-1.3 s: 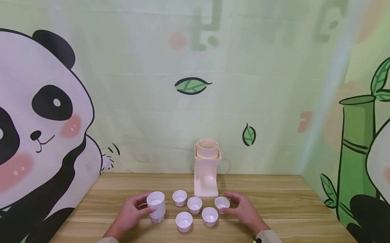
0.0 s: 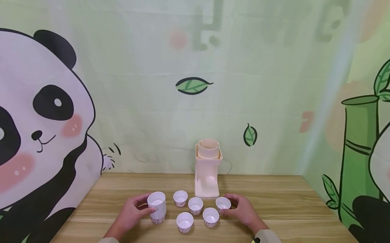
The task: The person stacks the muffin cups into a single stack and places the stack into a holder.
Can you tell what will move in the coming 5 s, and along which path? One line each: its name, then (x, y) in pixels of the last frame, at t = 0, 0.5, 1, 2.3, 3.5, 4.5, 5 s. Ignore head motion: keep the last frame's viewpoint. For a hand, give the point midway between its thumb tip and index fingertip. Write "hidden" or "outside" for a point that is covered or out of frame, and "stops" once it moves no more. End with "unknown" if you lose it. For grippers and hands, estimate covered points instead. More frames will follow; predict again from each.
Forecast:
white patterned muffin cup: (223, 205) (224, 205) (225, 203) (210, 201) (185, 198) (170, 196) (164, 193)
right hand: (218, 197) (219, 197) (219, 196) (205, 192) (183, 190) (169, 188) (163, 186)

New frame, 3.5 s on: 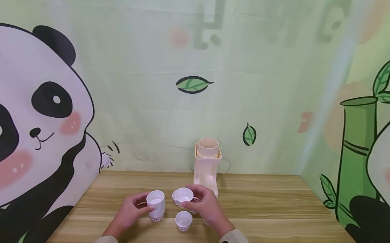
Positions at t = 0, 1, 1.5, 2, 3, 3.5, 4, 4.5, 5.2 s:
white patterned muffin cup: (184, 197) (169, 194) (163, 192) (157, 192) (155, 196) stops
right hand: (182, 189) (168, 187) (163, 185) (158, 185) (156, 188) stops

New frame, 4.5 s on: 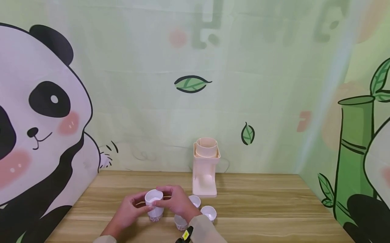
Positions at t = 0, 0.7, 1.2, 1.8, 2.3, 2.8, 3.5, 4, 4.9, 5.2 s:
right hand: (155, 190) (157, 189) (164, 189) (180, 190) (193, 195) (200, 200) (203, 206) stops

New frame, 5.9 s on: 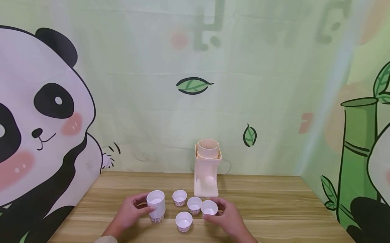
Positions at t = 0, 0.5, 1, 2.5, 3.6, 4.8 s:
white patterned muffin cup: (209, 209) (203, 204) (194, 199) (163, 190) (155, 194) (155, 198)
right hand: (203, 201) (198, 196) (190, 191) (163, 183) (156, 187) (156, 190)

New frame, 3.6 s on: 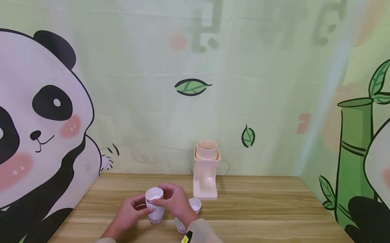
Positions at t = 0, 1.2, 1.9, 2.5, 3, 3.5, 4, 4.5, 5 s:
right hand: (155, 189) (155, 191) (156, 192) (170, 190) (182, 200) (187, 213) (183, 215) stops

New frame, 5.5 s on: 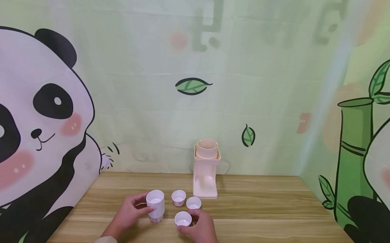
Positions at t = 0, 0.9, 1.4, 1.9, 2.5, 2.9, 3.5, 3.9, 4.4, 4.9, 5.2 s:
white patterned muffin cup: (183, 220) (185, 218) (184, 210) (180, 201) (174, 196) (171, 192) (164, 189) (159, 190) (156, 192) (155, 195) (155, 196)
right hand: (181, 214) (182, 211) (181, 202) (178, 194) (173, 188) (170, 185) (164, 182) (159, 183) (156, 184) (156, 187) (156, 187)

